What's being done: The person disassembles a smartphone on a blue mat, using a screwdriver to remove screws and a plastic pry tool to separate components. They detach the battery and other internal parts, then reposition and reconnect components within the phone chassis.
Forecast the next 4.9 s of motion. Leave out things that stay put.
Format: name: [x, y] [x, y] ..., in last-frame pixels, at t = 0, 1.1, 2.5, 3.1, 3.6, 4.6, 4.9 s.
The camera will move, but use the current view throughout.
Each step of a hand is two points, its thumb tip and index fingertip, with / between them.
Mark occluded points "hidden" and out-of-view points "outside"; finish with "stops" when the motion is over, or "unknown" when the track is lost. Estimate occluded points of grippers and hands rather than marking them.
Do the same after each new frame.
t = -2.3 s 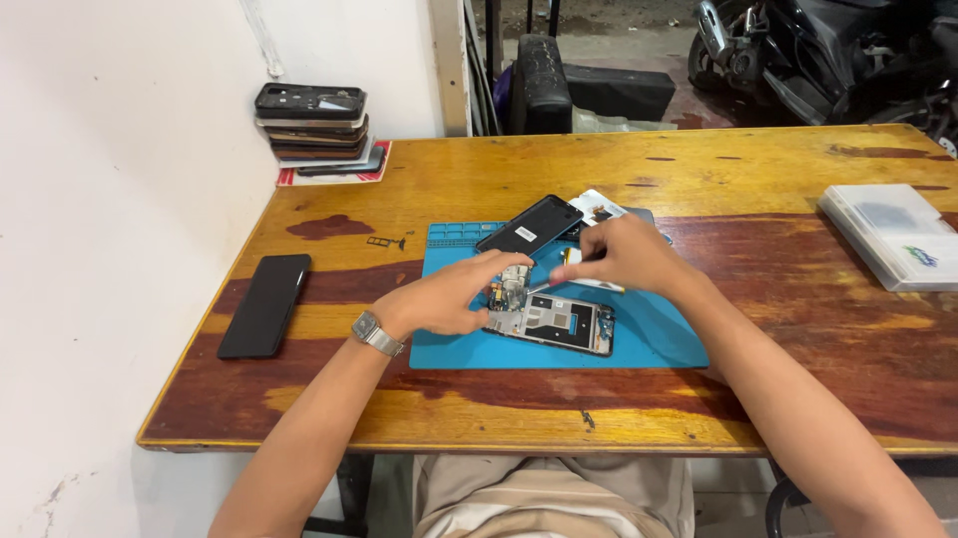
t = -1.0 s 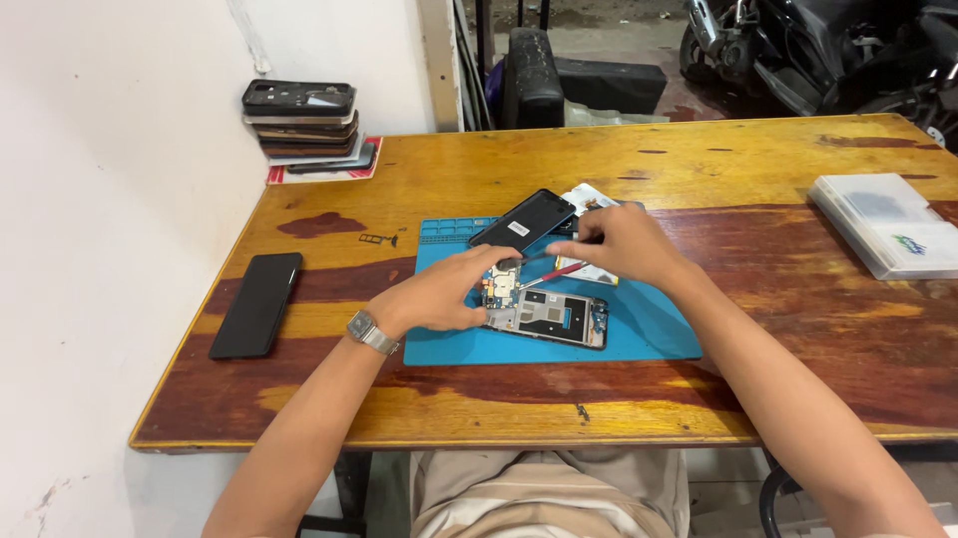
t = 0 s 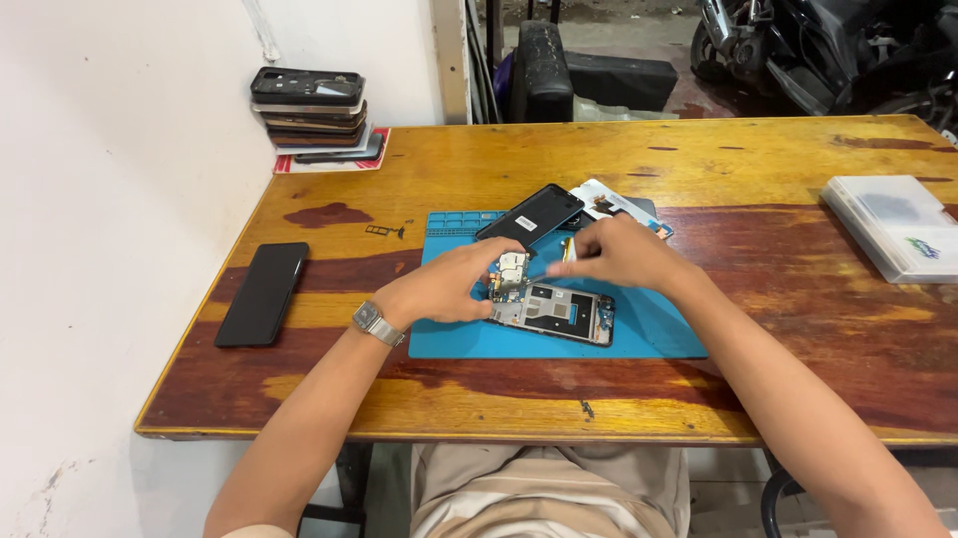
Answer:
small black cleaning brush: [539, 278] [547, 250] [545, 248] [537, 282] [541, 269] [549, 268] [551, 258]
right hand: [553, 276]/[590, 273] [548, 257]/[586, 256] [550, 251]/[591, 252] [551, 282]/[587, 275] [555, 266]/[592, 266] [560, 267]/[598, 266] [565, 257]/[605, 258]

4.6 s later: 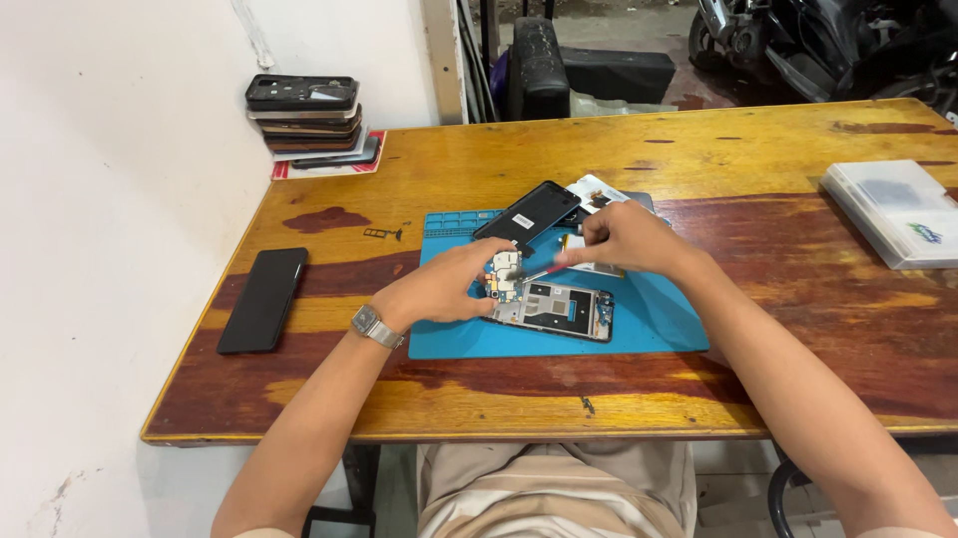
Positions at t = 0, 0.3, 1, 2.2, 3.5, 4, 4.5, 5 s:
small black cleaning brush: [549, 266] [551, 255] [552, 252] [534, 278] [526, 278] [528, 281] [540, 253] [548, 253]
right hand: [560, 265]/[599, 263] [566, 255]/[605, 254] [569, 251]/[610, 246] [550, 276]/[586, 271] [538, 279]/[577, 275] [542, 278]/[582, 273] [553, 254]/[593, 255] [562, 252]/[603, 252]

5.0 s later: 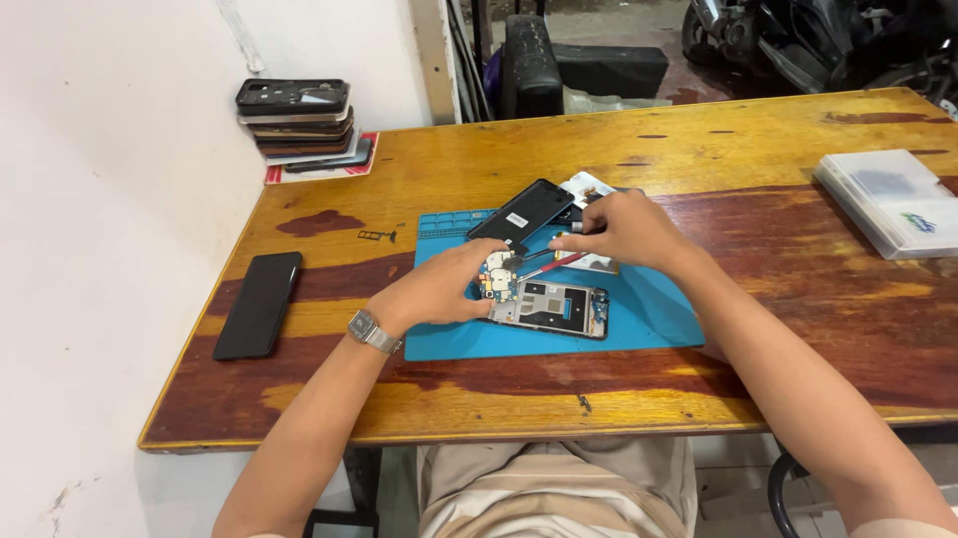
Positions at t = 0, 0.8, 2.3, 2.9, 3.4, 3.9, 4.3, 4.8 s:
small black cleaning brush: [543, 251] [529, 270] [549, 266] [549, 265] [548, 265] [547, 264] [548, 267] [547, 255]
right hand: [557, 250]/[599, 249] [540, 270]/[578, 263] [562, 264]/[602, 257] [563, 264]/[606, 256] [561, 264]/[606, 258] [560, 262]/[606, 259] [562, 265]/[605, 260] [562, 255]/[608, 253]

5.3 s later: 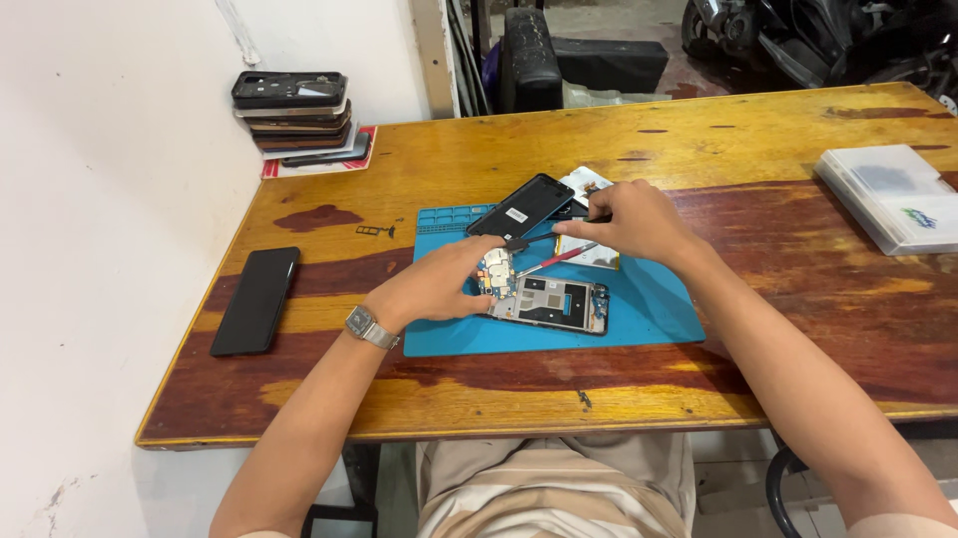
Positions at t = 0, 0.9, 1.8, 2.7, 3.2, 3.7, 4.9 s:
small phone motherboard: [495, 272] [474, 257] [454, 283] hidden hidden hidden hidden
small black cleaning brush: [546, 236] [537, 274] [538, 258] [532, 258] [535, 256] [528, 260] [529, 265]
left hand: [491, 303]/[501, 235] [474, 284]/[468, 237] [463, 321]/[472, 247] [495, 323]/[483, 264] stops
right hand: [562, 234]/[606, 238] [549, 272]/[593, 268] [550, 254]/[583, 253] [543, 258]/[587, 258] [546, 258]/[594, 261] [542, 258]/[585, 262] [538, 265]/[579, 267]

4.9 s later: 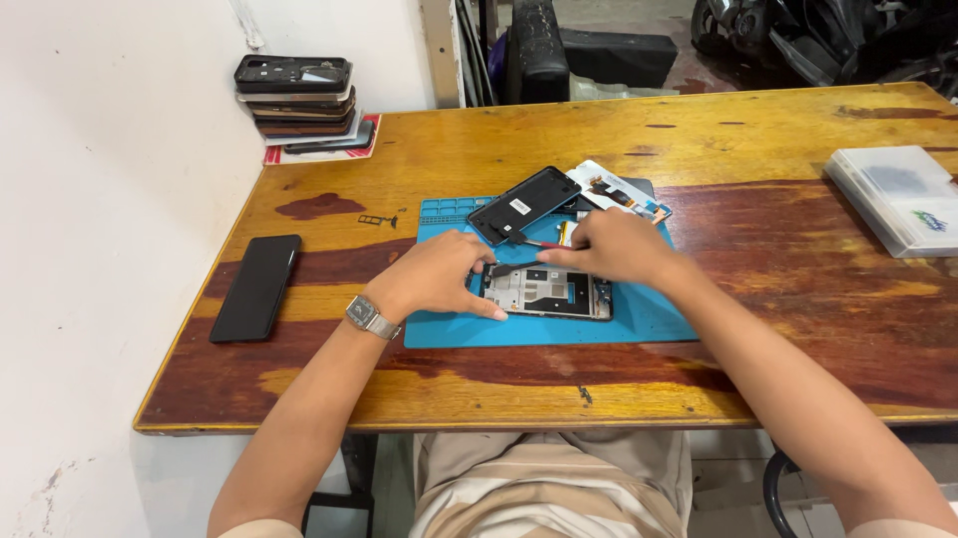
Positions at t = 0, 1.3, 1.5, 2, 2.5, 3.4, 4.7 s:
small black cleaning brush: [531, 263] [519, 280] [543, 274] [545, 274] [544, 274] [534, 279] [525, 285]
left hand: [497, 322]/[487, 264] [487, 317]/[488, 263] [487, 318]/[487, 262] [488, 319]/[488, 263] [488, 318]/[489, 263] [477, 322]/[492, 260] [476, 321]/[492, 263]
right hand: [541, 264]/[582, 265] [535, 280]/[577, 281] [559, 271]/[610, 268] [562, 269]/[602, 265] [565, 269]/[609, 266] [553, 275]/[588, 266] [537, 283]/[584, 280]

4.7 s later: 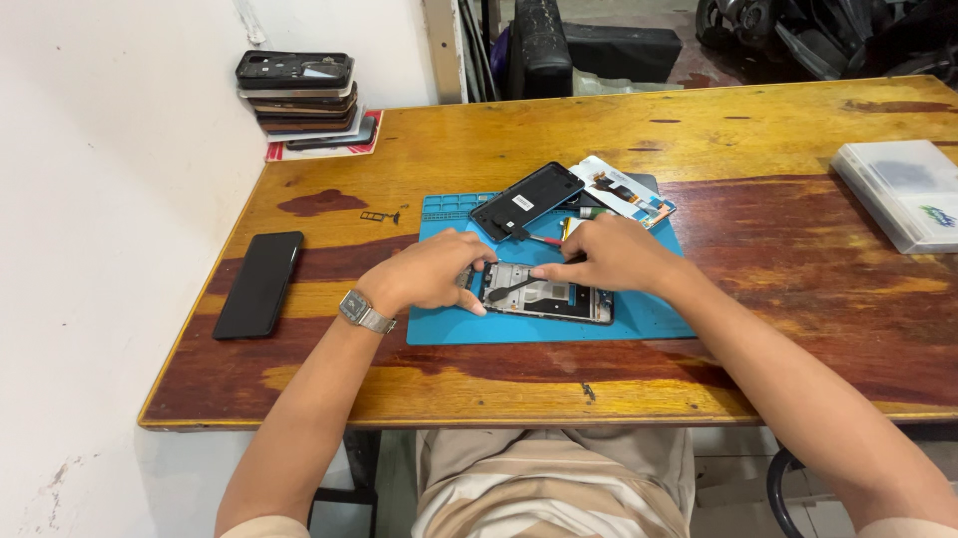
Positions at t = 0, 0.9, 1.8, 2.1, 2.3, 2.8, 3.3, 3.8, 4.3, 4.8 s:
phone chassis with exposed silver frame: [548, 293] [553, 295] [527, 250] [524, 245] [518, 242] [490, 242] [416, 208] [409, 210] [426, 220] [442, 228]
small black cleaning brush: [527, 282] [554, 233] stops
red precision screwdriver: [551, 241] [551, 241] [561, 245] [552, 225] [565, 216] [530, 231] hidden hidden hidden hidden
left hand: [476, 318]/[492, 260] [491, 325]/[493, 262] [498, 218]/[493, 188] [488, 202]/[493, 179] [474, 191]/[496, 171] [427, 187]/[498, 189] [326, 189]/[404, 152] [321, 192]/[390, 166] [351, 197]/[406, 183] [386, 192]/[428, 192]
right hand: [538, 280]/[585, 278] [581, 239]/[605, 231] [576, 255]/[577, 245] [569, 231]/[570, 225] [568, 200]/[577, 203] [527, 240]/[546, 254] [510, 306]/[476, 263] [505, 305]/[480, 261] stops

